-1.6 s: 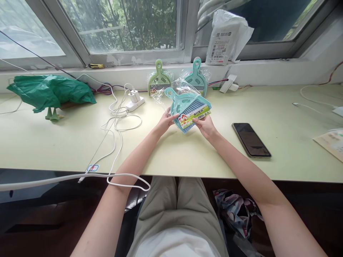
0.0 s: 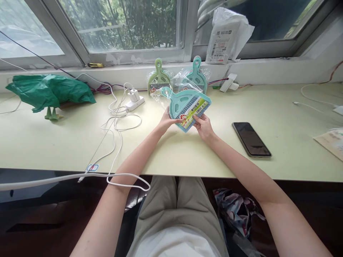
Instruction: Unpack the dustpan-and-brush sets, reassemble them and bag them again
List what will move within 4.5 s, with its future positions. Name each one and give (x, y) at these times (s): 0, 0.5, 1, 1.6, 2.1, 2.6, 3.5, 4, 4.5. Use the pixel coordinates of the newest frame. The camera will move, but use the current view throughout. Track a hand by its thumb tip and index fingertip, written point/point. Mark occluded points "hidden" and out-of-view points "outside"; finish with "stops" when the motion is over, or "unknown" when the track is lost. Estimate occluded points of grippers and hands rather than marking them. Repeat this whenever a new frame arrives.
bagged teal dustpan-and-brush set: (187, 106) (193, 102) (192, 102) (189, 103) (191, 102) (191, 103) (193, 106) (189, 103) (189, 105)
left hand: (184, 120)/(178, 104) (182, 112)/(184, 111) (179, 110)/(183, 109) (182, 117)/(184, 111) (186, 117)/(185, 112) (185, 119)/(184, 113) (187, 121)/(186, 114) (183, 118)/(183, 112) (184, 119)/(184, 114)
right hand: (193, 115)/(194, 113) (197, 112)/(199, 111) (196, 113)/(197, 111) (194, 114)/(195, 112) (195, 114)/(197, 111) (204, 107)/(204, 109) (208, 106)/(205, 111) (193, 116)/(198, 108) (193, 117)/(199, 110)

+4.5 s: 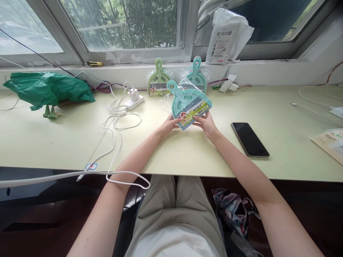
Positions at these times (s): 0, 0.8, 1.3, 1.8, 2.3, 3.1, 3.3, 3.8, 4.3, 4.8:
right hand: (193, 116)/(199, 109) (193, 116)/(198, 109) (194, 115)/(195, 113) (195, 114)/(196, 111) (194, 114)/(195, 112) (192, 115)/(193, 113) (193, 115)/(194, 113) (193, 115)/(193, 113) (194, 112)/(194, 112) (198, 109)/(194, 111)

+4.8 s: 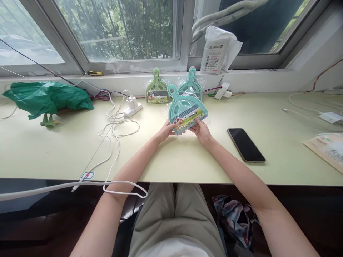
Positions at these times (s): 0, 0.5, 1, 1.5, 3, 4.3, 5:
bagged teal dustpan-and-brush set: (186, 111) (185, 111) (177, 111) (179, 114) (188, 112) (185, 113) (185, 112)
left hand: (179, 126)/(180, 118) (178, 125)/(179, 118) (167, 121)/(171, 117) (170, 124)/(176, 122) (176, 122)/(180, 119) (176, 123)/(175, 118) (175, 121)/(174, 118)
right hand: (195, 116)/(191, 118) (194, 115)/(190, 119) (197, 121)/(197, 108) (194, 119)/(191, 120) (199, 119)/(199, 117) (193, 121)/(196, 115) (193, 121)/(197, 114)

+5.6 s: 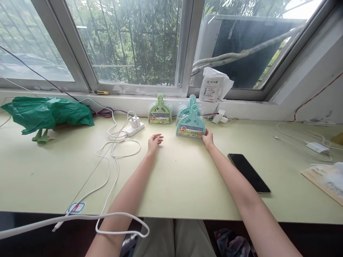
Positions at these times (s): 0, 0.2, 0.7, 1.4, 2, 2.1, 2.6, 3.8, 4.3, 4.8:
bagged teal dustpan-and-brush set: (191, 124) (192, 119) (191, 116) stops
right hand: (199, 131)/(201, 130) (200, 126)/(202, 125) (199, 123)/(202, 121) (200, 122)/(205, 122) (203, 121)/(204, 123) (204, 121)/(203, 123) (203, 121)/(203, 123) (204, 124)/(203, 126) stops

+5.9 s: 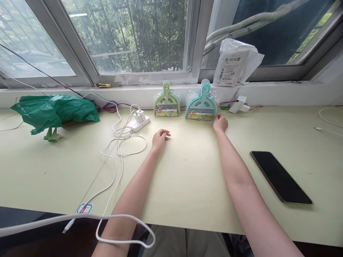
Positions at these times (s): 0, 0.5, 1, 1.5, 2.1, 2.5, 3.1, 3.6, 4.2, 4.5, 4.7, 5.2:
bagged green dustpan-and-brush set: (167, 103) (167, 103) (167, 103) (167, 103) (167, 103) (165, 105) (163, 110) (174, 130) (189, 142) (186, 129) stops
yellow-green paper label strip: (167, 112) (167, 112) (167, 112) (167, 112) (167, 112) (163, 115) (161, 119) (174, 143) (189, 152) (194, 136) (196, 137) (197, 139)
left hand: (166, 134)/(169, 133) (166, 134)/(169, 134) (166, 134)/(170, 133) (166, 134)/(169, 133) (164, 134)/(168, 133) (164, 135)/(169, 134) (165, 135)/(169, 133) (157, 129)/(152, 125) (179, 137)/(180, 137) (172, 132)/(173, 130) (175, 134)/(176, 130) (175, 135)/(175, 130)
right hand: (216, 115)/(215, 117) (217, 115)/(215, 117) (217, 115)/(215, 117) (219, 113)/(221, 111) (167, 117)/(174, 107) (169, 112)/(179, 104) (169, 120)/(175, 112) (184, 140)/(186, 129) (200, 149)/(203, 133) (209, 145)/(205, 132) (210, 146)/(200, 137) (212, 141)/(207, 134)

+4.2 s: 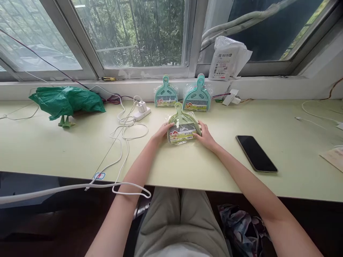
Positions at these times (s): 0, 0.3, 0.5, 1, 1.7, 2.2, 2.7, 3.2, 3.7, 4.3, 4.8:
bagged green dustpan-and-brush set: (183, 126) (181, 116) (181, 115) (182, 117) (178, 116) (174, 115) (182, 118) (186, 119) (190, 119) (190, 119) (192, 123)
yellow-green paper label strip: (183, 136) (187, 122) (188, 122) (189, 123) (194, 124) (234, 124) (242, 124) stops
left hand: (175, 123)/(176, 124) (169, 119)/(170, 118) (172, 120)/(172, 118) (172, 121)/(171, 118) (170, 121)/(169, 118) (168, 120)/(166, 118) (176, 123)/(173, 119) (179, 124)/(178, 117) (177, 122)/(178, 122) (177, 121)/(179, 121) (175, 119)/(178, 124)
right hand: (193, 134)/(196, 121) (200, 129)/(196, 119) (201, 130)/(192, 122) (202, 125)/(199, 120) (205, 124)/(203, 127) (238, 127)/(235, 123) (204, 124)/(201, 123) (202, 125)/(205, 119) (206, 126)/(213, 114) (206, 124)/(207, 118) (202, 125)/(205, 120)

